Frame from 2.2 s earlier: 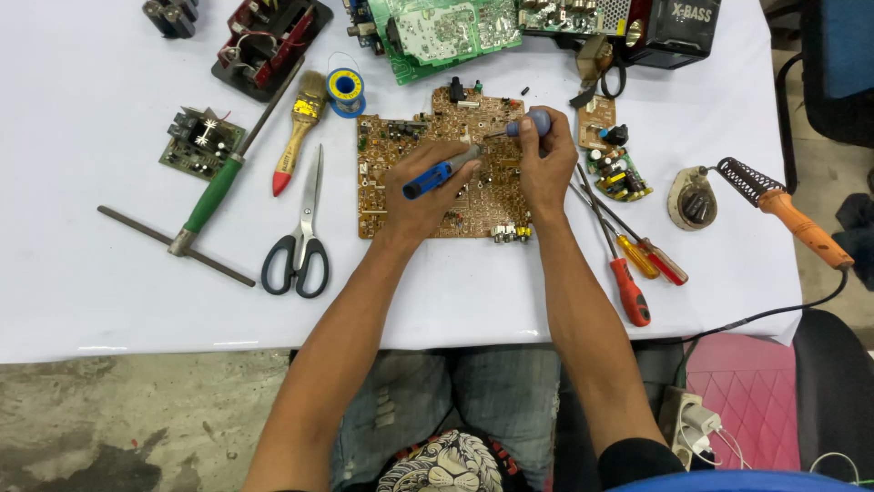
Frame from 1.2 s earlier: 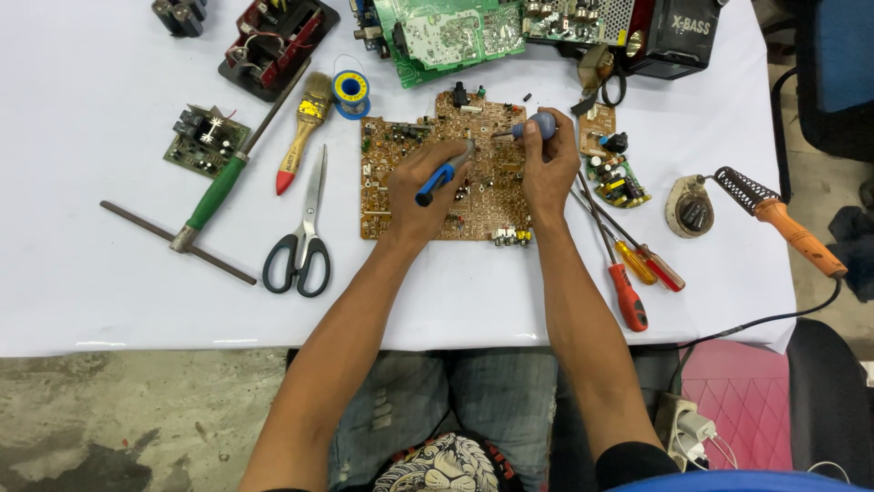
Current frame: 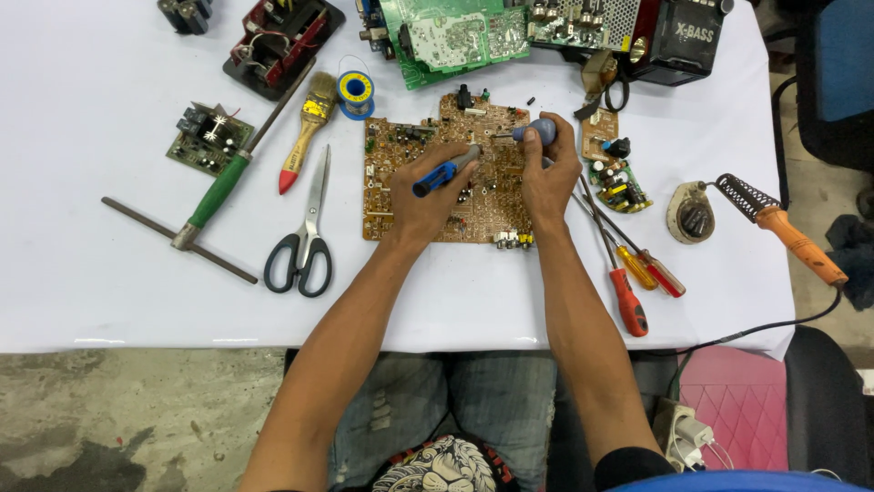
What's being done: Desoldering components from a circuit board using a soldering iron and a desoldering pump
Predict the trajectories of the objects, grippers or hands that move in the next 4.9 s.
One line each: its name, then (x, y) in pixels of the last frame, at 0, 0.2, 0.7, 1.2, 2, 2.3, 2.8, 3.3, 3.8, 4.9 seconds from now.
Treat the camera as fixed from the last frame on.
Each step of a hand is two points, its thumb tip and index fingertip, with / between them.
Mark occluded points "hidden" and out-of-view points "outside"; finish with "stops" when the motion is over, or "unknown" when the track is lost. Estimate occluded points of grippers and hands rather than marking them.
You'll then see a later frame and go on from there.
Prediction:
blue and grey desoldering pump: (447, 171) (447, 171) (445, 169) (438, 167) (430, 161) (426, 158) (428, 160) (428, 159) (428, 159) (438, 162)
grey-blue handled screwdriver: (529, 133) (523, 138) (522, 136) (517, 134) (506, 136) (499, 133) (490, 137) (491, 137) (497, 139) (531, 130)
left hand: (474, 164)/(468, 152) (476, 163)/(468, 150) (473, 161)/(465, 148) (467, 154)/(459, 144) (457, 146)/(446, 133) (452, 144)/(442, 134) (455, 143)/(445, 137) (459, 144)/(447, 142) (456, 144)/(445, 143) (463, 150)/(455, 143)
right hand: (534, 129)/(543, 115) (531, 131)/(535, 118) (525, 130)/(532, 115) (521, 131)/(530, 113) (508, 138)/(520, 118) (496, 143)/(510, 116) (491, 145)/(501, 122) (495, 144)/(502, 120) (501, 140)/(507, 118) (533, 131)/(547, 111)

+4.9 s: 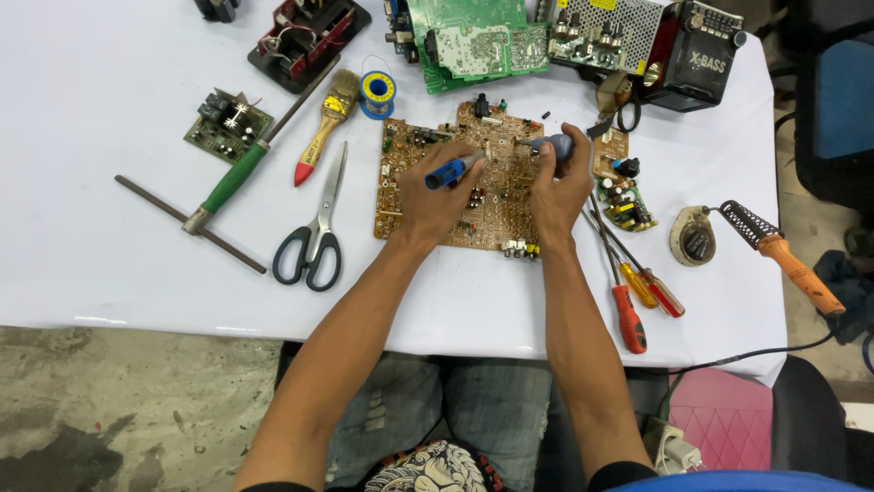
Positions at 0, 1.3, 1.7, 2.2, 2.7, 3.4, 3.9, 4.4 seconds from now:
blue and grey desoldering pump: (455, 168) (461, 174) (456, 170) (460, 174) (459, 173) (469, 184) (473, 190) (471, 191)
left hand: (480, 158)/(473, 151) (488, 166)/(483, 155) (483, 163)/(478, 151) (488, 169)/(480, 156) (485, 167)/(480, 154) (502, 177)/(495, 165) (499, 183)/(496, 170) (499, 184)/(496, 171)

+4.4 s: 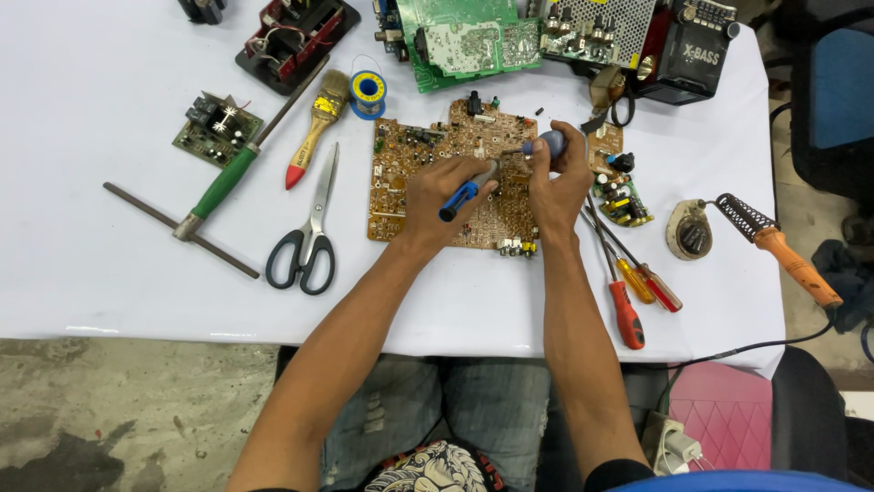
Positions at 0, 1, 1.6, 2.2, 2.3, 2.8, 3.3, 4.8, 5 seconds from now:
grey-blue handled screwdriver: (537, 145) (528, 144) (530, 143) (553, 145) (552, 146) (551, 147) (548, 150) (552, 150) (556, 146)
right hand: (539, 139)/(551, 122) (528, 144)/(540, 124) (533, 143)/(548, 123) (558, 138)/(570, 123) (558, 139)/(569, 125) (558, 137)/(570, 124) (552, 140)/(564, 127) (559, 136)/(564, 129) (563, 137)/(571, 128)

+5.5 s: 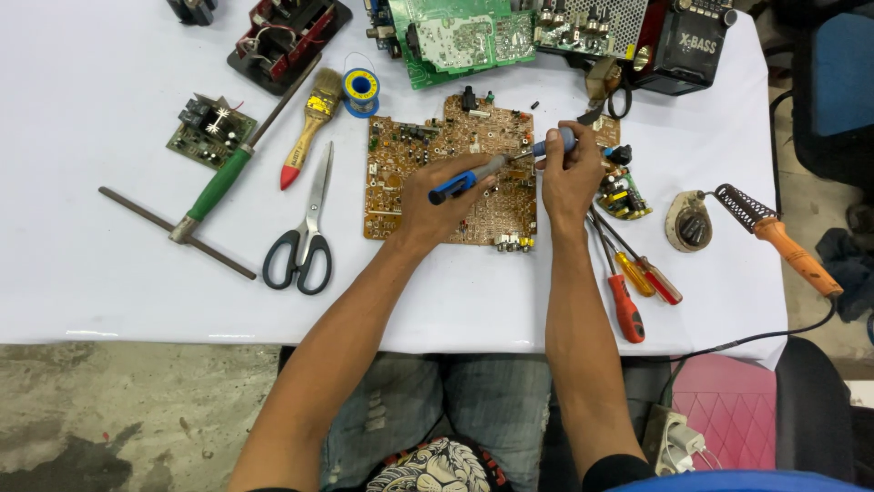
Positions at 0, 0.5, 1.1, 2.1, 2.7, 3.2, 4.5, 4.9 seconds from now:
blue and grey desoldering pump: (467, 179) (469, 180) (465, 175) (466, 177) (465, 177) (466, 179) (456, 174) (438, 160)
grey-blue handled screwdriver: (546, 145) (548, 140) (553, 141) (551, 142) (549, 143) (549, 144) (518, 129) (509, 138)
left hand: (493, 181)/(490, 159) (491, 183)/(488, 160) (488, 178)/(484, 158) (493, 176)/(491, 156) (489, 177)/(489, 158) (489, 179)/(488, 162) (480, 162)/(474, 149) (461, 146)/(451, 131)
right hand: (552, 132)/(558, 125) (552, 130)/(562, 117) (559, 129)/(569, 119) (556, 129)/(565, 121) (556, 131)/(565, 121) (556, 131)/(564, 122) (514, 142)/(526, 114) (504, 149)/(516, 121)

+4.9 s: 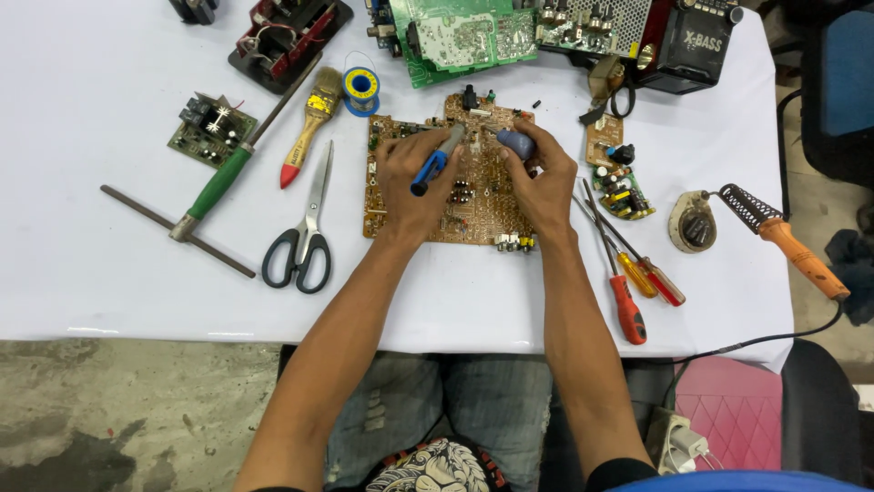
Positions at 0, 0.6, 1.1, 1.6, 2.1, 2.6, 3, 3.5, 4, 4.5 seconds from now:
blue and grey desoldering pump: (437, 160) (440, 161) (441, 164) (411, 156) (405, 153) (403, 163) (417, 159) (463, 160) (456, 138) (456, 132)
grey-blue handled screwdriver: (509, 138) (502, 132) (506, 136) (509, 152) (502, 156) (499, 153) (494, 154) (497, 149) stops
left hand: (460, 146)/(451, 131) (465, 148)/(455, 132) (465, 152)/(456, 140) (454, 160)/(435, 161) (441, 159)/(424, 160) (439, 160)/(421, 168) (463, 163)/(433, 158) (477, 167)/(463, 146) (477, 163)/(451, 165) (478, 162)/(457, 153)
right hand: (504, 149)/(516, 121) (499, 151)/(511, 120) (508, 144)/(520, 118) (517, 142)/(514, 133) (508, 145)/(507, 136) (504, 147)/(506, 132) (496, 150)/(502, 124) (487, 156)/(496, 122) (491, 152)/(501, 124) (497, 146)/(509, 126)

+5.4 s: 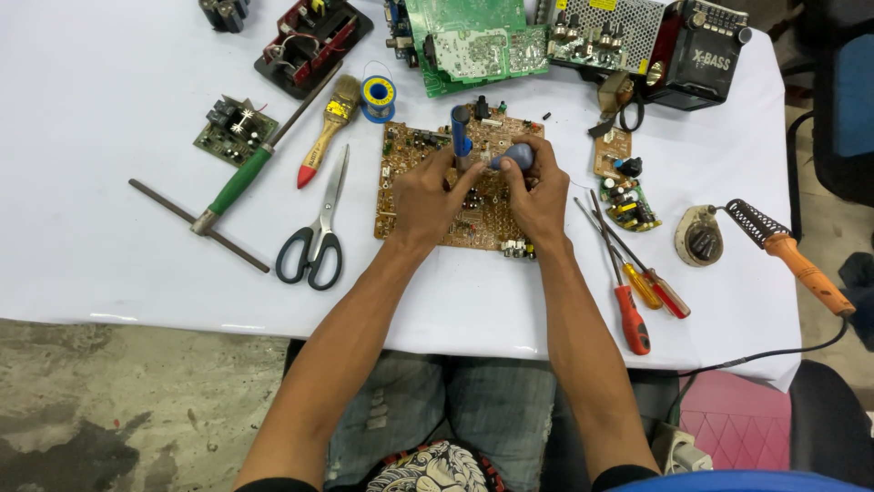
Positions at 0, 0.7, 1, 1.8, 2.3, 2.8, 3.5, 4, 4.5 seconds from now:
blue and grey desoldering pump: (462, 138) (463, 151) (464, 150) (468, 153) (462, 153) (461, 153) (461, 154) (445, 149) (439, 138)
left hand: (485, 167)/(464, 158) (483, 165)/(465, 159) (485, 168)/(466, 160) (488, 166)/(469, 159) (487, 168)/(470, 164) (485, 167)/(472, 164) (485, 166)/(474, 154) (473, 154)/(462, 140) (465, 147)/(452, 149)

